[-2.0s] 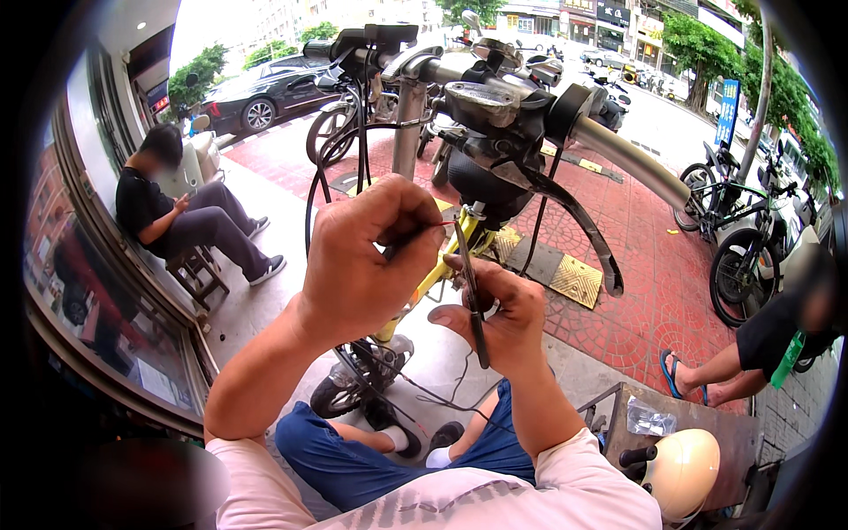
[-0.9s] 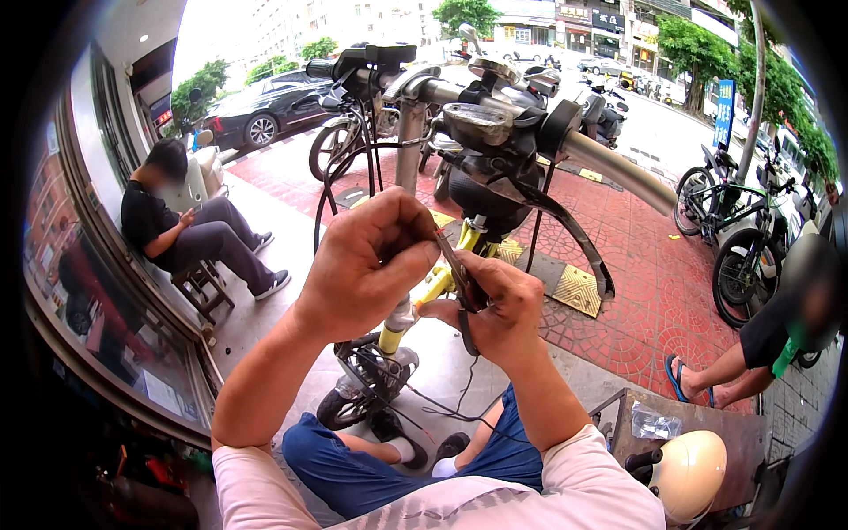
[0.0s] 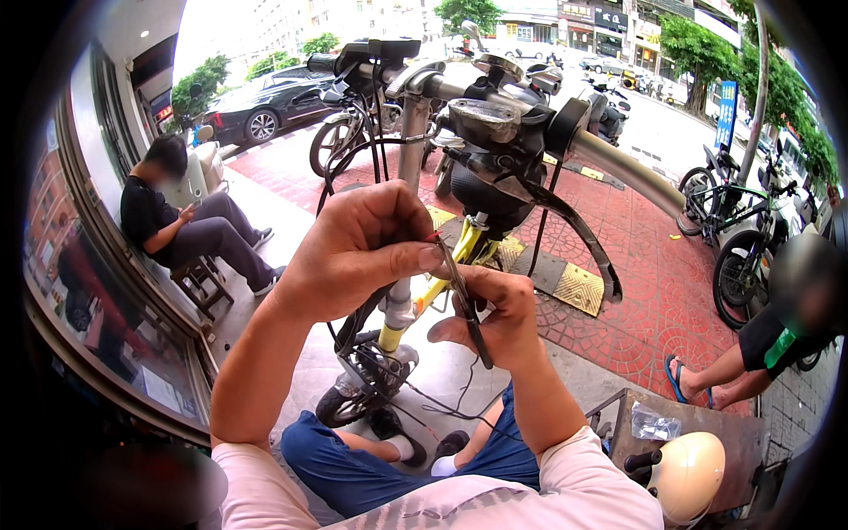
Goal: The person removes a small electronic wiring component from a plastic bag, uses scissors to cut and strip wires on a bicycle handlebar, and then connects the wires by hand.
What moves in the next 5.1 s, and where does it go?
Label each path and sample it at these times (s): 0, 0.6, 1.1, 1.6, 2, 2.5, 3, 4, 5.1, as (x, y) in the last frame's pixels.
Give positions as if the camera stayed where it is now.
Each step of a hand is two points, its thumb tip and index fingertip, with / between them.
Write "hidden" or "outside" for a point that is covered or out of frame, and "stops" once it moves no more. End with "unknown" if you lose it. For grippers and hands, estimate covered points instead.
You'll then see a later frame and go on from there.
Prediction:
black-handled scissors: (465, 298) (468, 300) (464, 298) (489, 299) (483, 297) (484, 300) (481, 301) stops
thin black cable with red lead: (433, 238) (439, 240) (438, 237) (445, 224) (454, 235) (451, 237) (449, 237) (446, 237) (443, 243)
left hand: (437, 262)/(424, 234) (446, 265)/(429, 242) (452, 264)/(423, 246) (438, 241)/(435, 229) (440, 247)/(443, 237) (435, 250)/(442, 236) unknown
right hand: (421, 340)/(439, 270) (424, 331)/(445, 273) (418, 331)/(439, 273) (438, 329)/(465, 267) (443, 327)/(472, 272) (446, 325)/(466, 279) (443, 328)/(463, 280) (443, 322)/(460, 284) (438, 329)/(457, 289)

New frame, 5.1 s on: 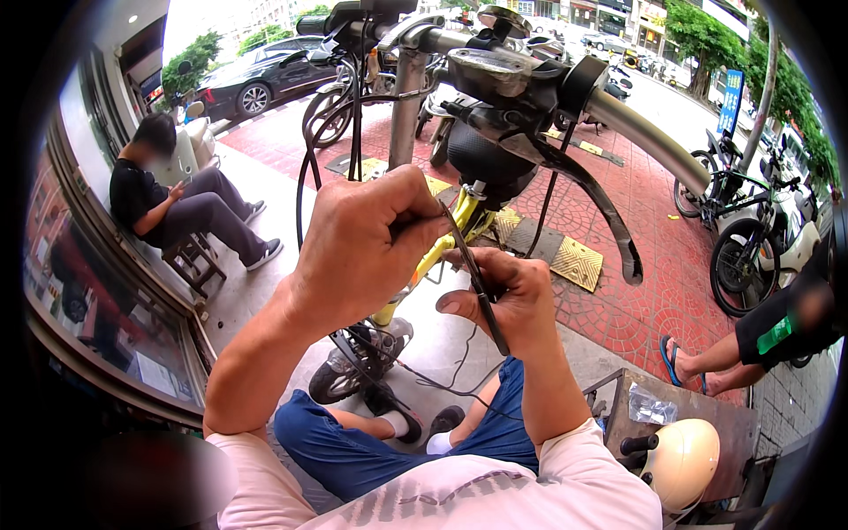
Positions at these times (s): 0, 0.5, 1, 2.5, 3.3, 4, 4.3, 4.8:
black-handled scissors: (477, 278) (476, 281) (596, 328) hidden hidden hidden hidden hidden
clear plastic parts bag: (652, 407) (652, 407) (652, 407) (648, 407) (525, 370) (526, 373) (520, 377) (519, 390)
left hand: (440, 224)/(420, 222) (439, 225)/(421, 224) (452, 237)/(459, 208) (494, 418)/(478, 422) (517, 357)/(540, 360) (508, 374)/(531, 367) (502, 367)/(526, 361) (506, 387)/(531, 379)
right hand: (435, 306)/(455, 263) (435, 308)/(455, 262) (576, 326)/(585, 323) (666, 421)/(679, 409) (552, 386)/(563, 378) (548, 386)/(543, 368) (545, 393)/(534, 381) (544, 395)/(529, 382)

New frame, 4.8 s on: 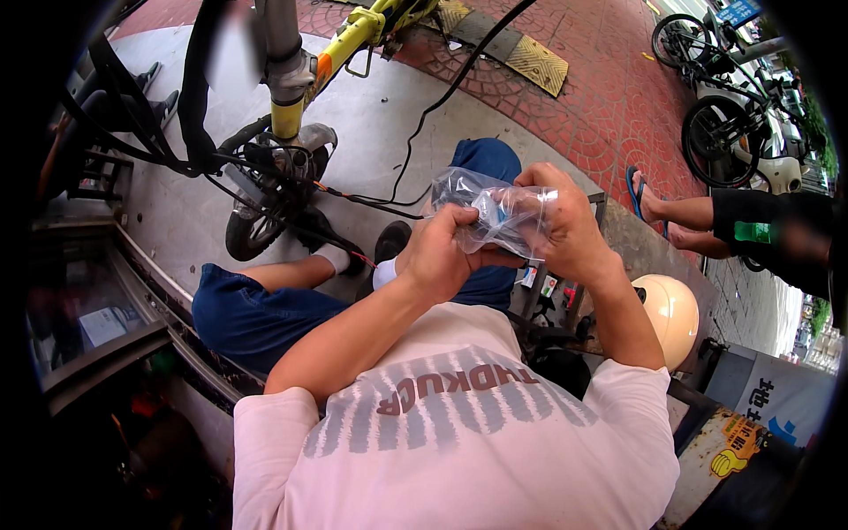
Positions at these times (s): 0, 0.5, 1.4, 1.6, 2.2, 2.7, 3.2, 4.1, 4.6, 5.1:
clear plastic parts bag: (492, 213) (496, 209) (488, 217) (490, 216) (482, 231) (494, 235) (525, 239) (512, 241) (523, 233) (498, 234)
left hand: (470, 207)/(504, 197) (463, 184)/(473, 186) (460, 192)/(468, 192) (456, 193)/(465, 193) (462, 198)/(472, 211) (464, 204)/(474, 225) (453, 197)/(467, 220) (451, 211)/(469, 225) (458, 216)/(469, 230) (479, 214)/(489, 221)
right hand: (525, 221)/(505, 202) (522, 226)/(510, 208) (514, 224)/(512, 210) (513, 224)/(511, 212) (504, 230)/(506, 223) (503, 233)/(505, 229) (482, 239)/(489, 229) (478, 241)/(481, 228) (490, 228)/(493, 220) (510, 229)/(510, 217)

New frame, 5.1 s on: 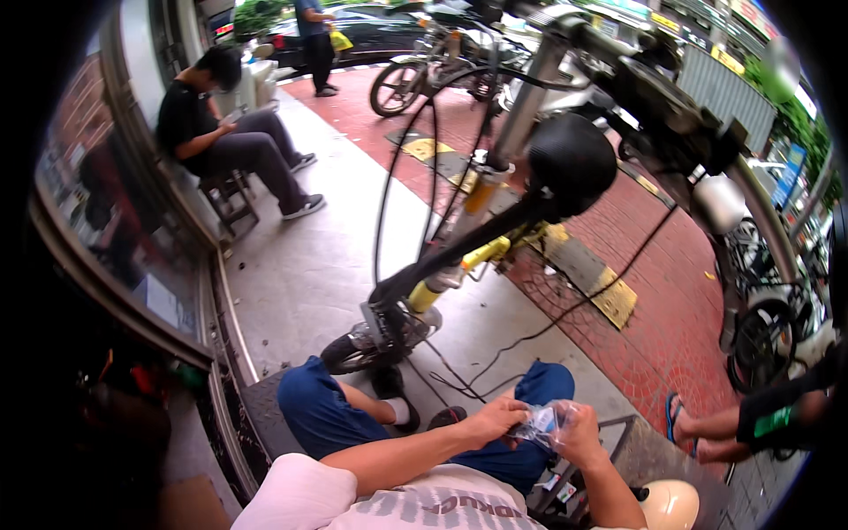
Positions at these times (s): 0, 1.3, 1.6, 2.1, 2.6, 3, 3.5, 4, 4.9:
clear plastic parts bag: (541, 423) (544, 409) (542, 405) (557, 411) (647, 427) (642, 457) stops
small black heat-shrink tube: hidden hidden hidden hidden hidden (689, 475) (616, 429) (542, 392) (542, 410)
left hand: (529, 413)/(535, 420) (519, 396)/(519, 394) (517, 386)/(514, 377) (539, 387)/(542, 391) (629, 413)/(628, 404) (621, 467)/(641, 448) (608, 428)/(607, 443) (535, 393)/(543, 407) (533, 403)/(542, 419)
right hand: (549, 427)/(552, 418) (540, 415)/(534, 405) (526, 405)/(522, 398) (575, 419)/(581, 412) (660, 442)/(663, 437) (681, 475)/(685, 475) (623, 435)/(627, 431) (551, 394)/(542, 389) (555, 402)/(548, 403)

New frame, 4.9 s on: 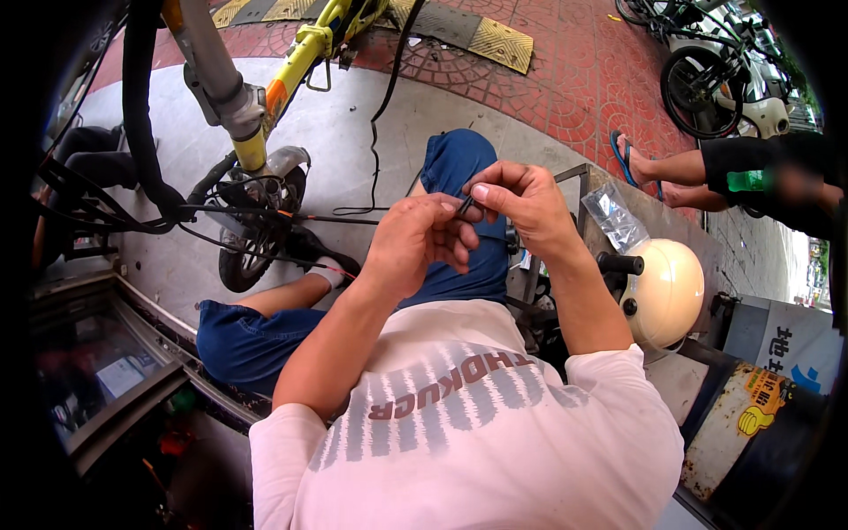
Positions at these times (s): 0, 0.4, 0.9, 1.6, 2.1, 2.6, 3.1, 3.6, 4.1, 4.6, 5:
black-handled scissors: hidden hidden hidden hidden (505, 232) (492, 229) (478, 225) (522, 177) hidden hidden hidden
small black heat-shrink tube: (466, 204) (470, 204) (470, 212) (448, 226) (445, 221) (452, 176) (432, 180) (454, 180) (460, 193) (334, 169) (220, 78)
left hand: (448, 200)/(472, 216) (458, 205)/(476, 220) (457, 215)/(465, 228) (438, 222)/(441, 231) (430, 219)/(433, 230) (435, 178)/(443, 192) (420, 172)/(432, 187) (443, 184)/(451, 197) (455, 207)/(460, 211) (335, 194)/(344, 186) (155, 137)/(93, 112)
right hand: (478, 188)/(471, 191) (478, 192)/(472, 195) (518, 178)/(508, 172) (496, 228)/(497, 229) (496, 234)/(504, 237) (488, 241)/(488, 228) (467, 247)/(483, 236) (513, 186)/(531, 191) (504, 168)/(499, 160) (353, 179)/(348, 160) (237, 63)/(232, 31)

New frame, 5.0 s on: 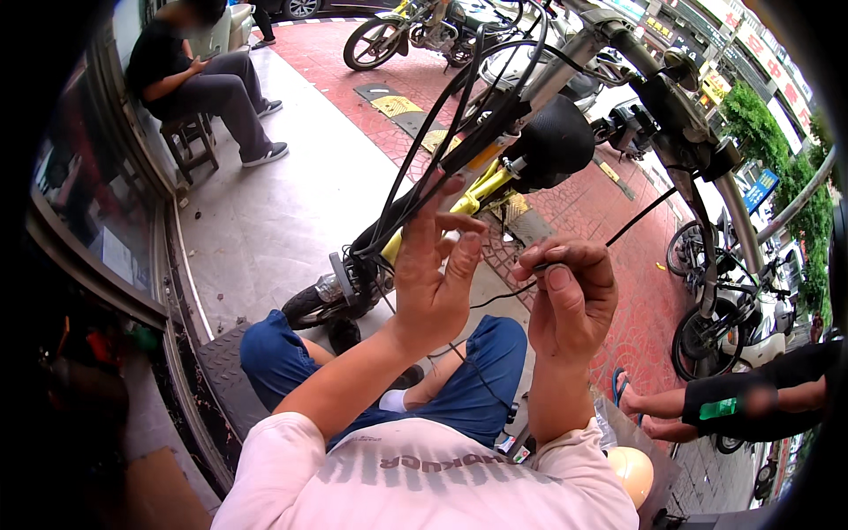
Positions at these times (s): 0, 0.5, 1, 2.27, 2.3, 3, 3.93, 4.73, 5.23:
thin black cable with red lead: hidden (438, 208) (509, 203) (497, 217) (496, 217) hidden hidden hidden hidden
small black heat-shrink tube: (543, 268) (555, 252) (531, 204) (508, 216) (506, 216) hidden hidden hidden hidden
black cable with red and black wire ends: (397, 348) (397, 348) (397, 348) (397, 348) (397, 348) (397, 348) (456, 333) stops
left hand: (472, 236)/(443, 172) (435, 210)/(427, 181) (489, 206)/(493, 191) (481, 220)/(494, 198) (480, 218)/(494, 197) (376, 296)/(376, 254) (424, 330)/(437, 324) stops
right hand: (554, 272)/(555, 258) (561, 260)/(565, 243) (554, 217)/(558, 199) (506, 227)/(515, 210) (507, 227)/(517, 209) (521, 309)/(527, 300) (501, 333)/(504, 321) (491, 335)/(494, 326) (486, 333)/(489, 323)

